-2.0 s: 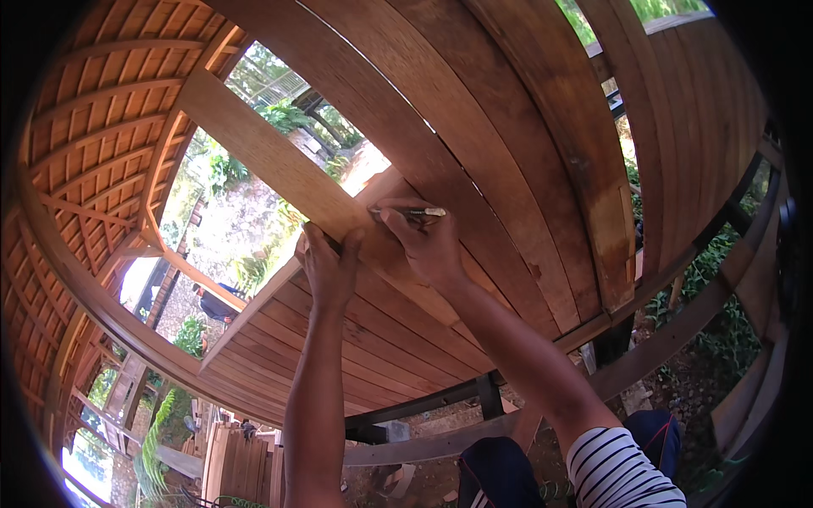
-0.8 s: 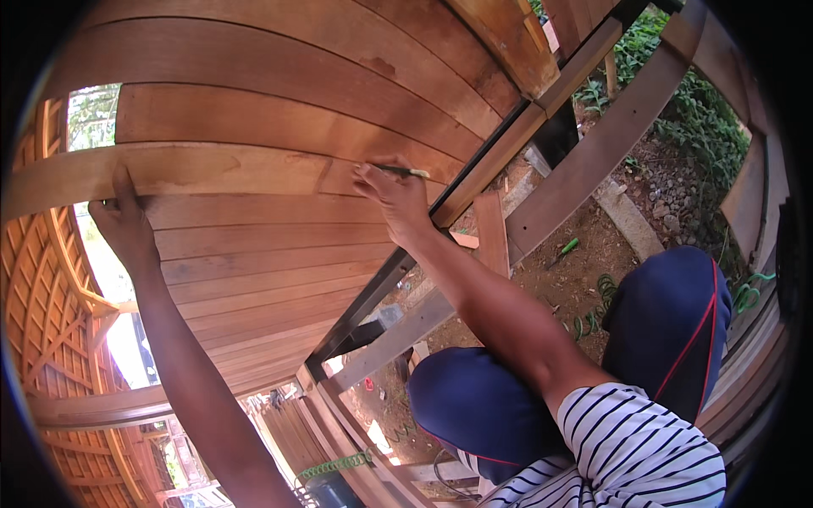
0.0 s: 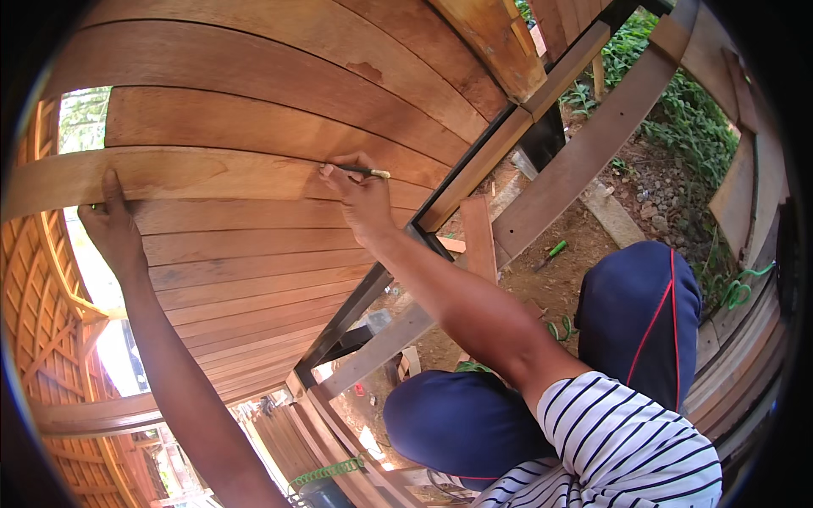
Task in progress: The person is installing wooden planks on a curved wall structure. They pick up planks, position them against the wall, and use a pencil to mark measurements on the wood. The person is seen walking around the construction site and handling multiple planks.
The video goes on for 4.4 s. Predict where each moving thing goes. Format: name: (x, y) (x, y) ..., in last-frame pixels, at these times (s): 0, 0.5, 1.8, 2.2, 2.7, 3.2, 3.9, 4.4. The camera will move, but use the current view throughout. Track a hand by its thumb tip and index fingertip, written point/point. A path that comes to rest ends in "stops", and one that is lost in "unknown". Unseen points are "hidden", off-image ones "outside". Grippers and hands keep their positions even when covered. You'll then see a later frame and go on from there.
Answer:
light brown wooden plank: (146, 174) (147, 174) (350, 293) (410, 222) (406, 141) (459, 132) (448, 148) (443, 155)
dark pencil with pale end: (358, 170) (359, 169) (471, 243) (437, 185) (384, 107) (404, 63) (437, 125) (434, 135)
left hand: (109, 170)/(102, 180) (110, 171)/(103, 180) (327, 329)/(335, 279) (373, 260)/(385, 224) (454, 218)/(447, 213) (475, 188)/(471, 168) (463, 176)/(469, 157) (457, 173)/(456, 158)
right hand: (326, 167)/(331, 164) (328, 166)/(331, 164) (507, 185)/(452, 185) (532, 77)/(493, 88) (356, 50)/(363, 83) (414, 48)/(409, 70) (413, 89)/(417, 93) (409, 104)/(411, 110)

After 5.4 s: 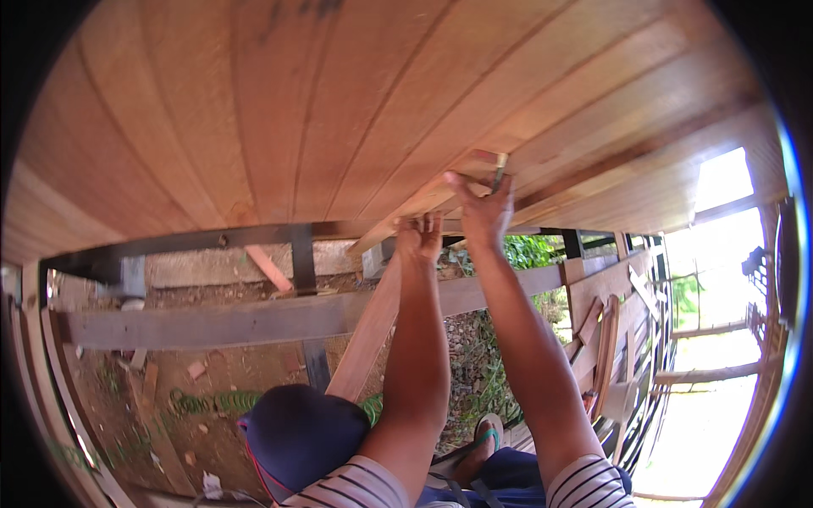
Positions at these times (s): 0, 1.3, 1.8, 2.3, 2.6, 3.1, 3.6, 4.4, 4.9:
dark pencil with pale end: (498, 174) (507, 170) (552, 185) (505, 173) (505, 170) (505, 173) (504, 172) (509, 167) (510, 163)
left hand: (397, 214)/(410, 207) (398, 210)/(408, 206) (388, 209)/(405, 206) (384, 208)/(404, 206) (383, 208)/(403, 205) (387, 210)/(405, 208) (382, 207)/(399, 206) stops
right hand: (447, 176)/(487, 177) (457, 170)/(489, 164) (533, 168)/(514, 170) (483, 164)/(489, 157) (482, 161)/(487, 152) (483, 165)/(487, 158) (482, 162)/(486, 156) (487, 156)/(488, 150) (492, 154)/(489, 146)

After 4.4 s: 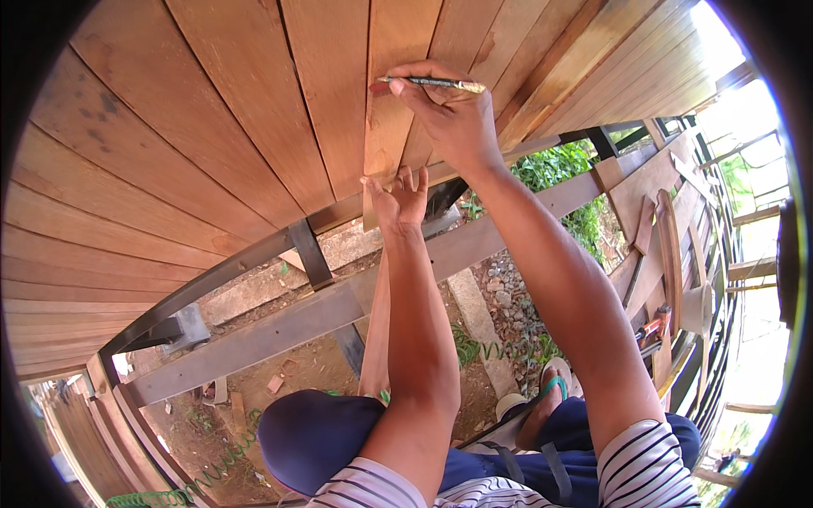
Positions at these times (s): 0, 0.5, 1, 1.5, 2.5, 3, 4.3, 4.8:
dark pencil with pale end: (432, 83) (427, 78) (422, 77) (423, 78) (402, 74) (431, 76) (457, 70) (462, 70)
right hand: (396, 84)/(398, 77) (395, 79)/(391, 72) (389, 80)/(381, 71) (390, 81)/(388, 71) (397, 77)/(393, 68) (405, 79)/(403, 67) (417, 65)/(416, 61) (422, 66)/(421, 61)

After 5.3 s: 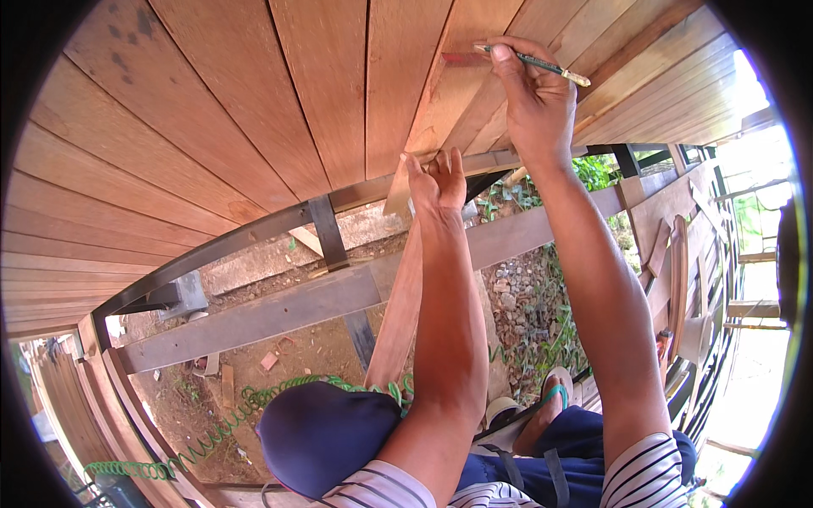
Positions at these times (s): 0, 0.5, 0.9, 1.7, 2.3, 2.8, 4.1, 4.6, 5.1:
light brown wooden plank: (437, 121) (443, 130) (452, 128) (445, 132) (449, 132) (447, 134) (623, 139) (723, 149) hidden
dark pencil with pale end: (533, 61) (570, 175) hidden hidden hidden hidden hidden hidden (589, 230)
left hand: (399, 155)/(420, 155) (407, 158)/(427, 146) (419, 148)/(430, 132) (413, 147)/(426, 154) (415, 146)/(427, 145) (416, 145)/(426, 142) (690, 256)/(690, 171) unknown
right hand: (496, 50)/(492, 45) (546, 149)/(539, 143) (443, 261)/(439, 235) (395, 206)/(392, 181) (397, 204)/(396, 180) (393, 210)/(399, 193) (653, 259)/(651, 239) (609, 224)/(606, 201) (606, 239)/(586, 226)

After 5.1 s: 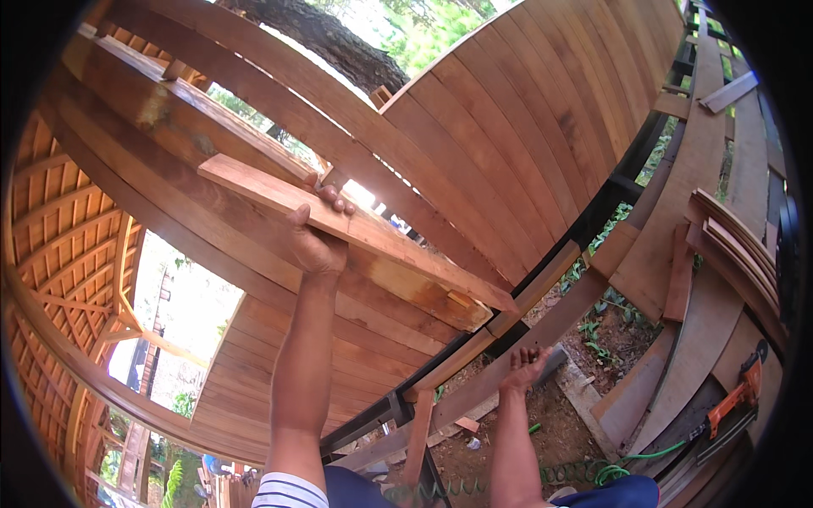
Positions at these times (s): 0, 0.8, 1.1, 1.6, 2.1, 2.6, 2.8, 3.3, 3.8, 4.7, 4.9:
light brown wooden plank: (353, 229) (358, 265) (341, 293) (328, 300) (331, 307) (323, 308) (318, 301) (333, 285) (333, 265) (338, 227) (344, 227)
dark pencil with pale end: (531, 354) (491, 333) (439, 355) (424, 363) (426, 368) (457, 362) (532, 340) (574, 341) (554, 341) (546, 334) (538, 317)
left hand: (302, 208)/(317, 177) (314, 218)/(322, 222) (288, 245)/(310, 242) (278, 257)/(298, 255) (278, 259)/(299, 255) (279, 264)/(296, 253) (281, 262)/(292, 252) (293, 244)/(296, 241) (291, 219)/(293, 223) (301, 177)/(298, 189) (308, 177)/(299, 191)
right hand: (553, 351)/(540, 348) (469, 326)/(463, 315) (408, 348)/(410, 344) (396, 353)/(399, 349) (397, 361)/(399, 357) (430, 350)/(436, 344) (512, 323)/(518, 319) (563, 328)/(564, 327) (543, 327)/(542, 327) (541, 322)/(535, 320) (531, 305)/(525, 304)

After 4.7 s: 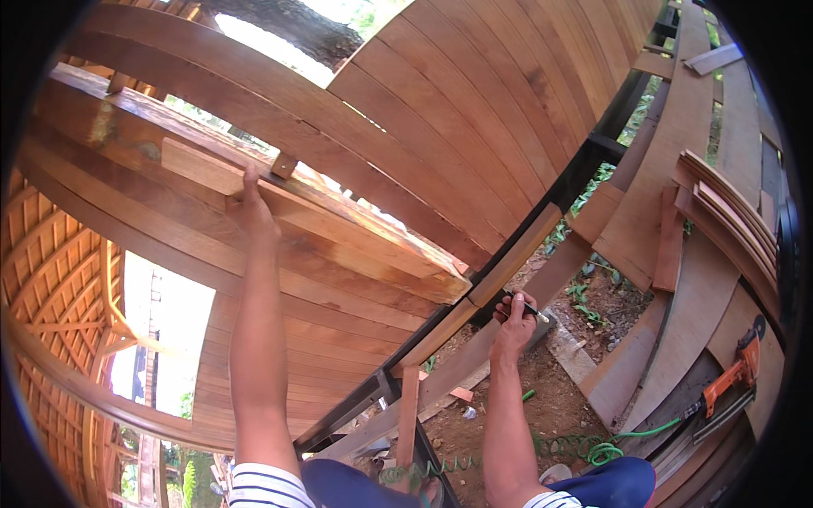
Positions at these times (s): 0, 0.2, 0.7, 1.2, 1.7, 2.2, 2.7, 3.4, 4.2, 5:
light brown wooden plank: (295, 213) (301, 212) (294, 220) (288, 221) (301, 210) (282, 222) (278, 212) (308, 250) (305, 228) (282, 211)
dark pencil with pale end: (526, 307) (513, 292) (599, 223) (630, 290) (649, 309) (659, 305) (656, 293) (653, 288) (622, 279) (446, 268)
left hand: (250, 168)/(250, 179) (257, 166)/(252, 181) (265, 184)/(259, 184) (263, 187)/(264, 190) (268, 186)/(272, 190) (257, 197)/(255, 192) (259, 191)/(257, 178) (299, 231)/(286, 224) (292, 192)/(281, 196) (244, 167)/(228, 176)
right hand: (520, 294)/(514, 292) (504, 280)/(499, 278) (580, 209)/(573, 204) (608, 279)/(604, 279) (629, 300)/(628, 302) (639, 297)/(635, 301) (637, 287)/(634, 292) (635, 278)/(631, 284) (605, 276)/(599, 283) (430, 271)/(435, 265)

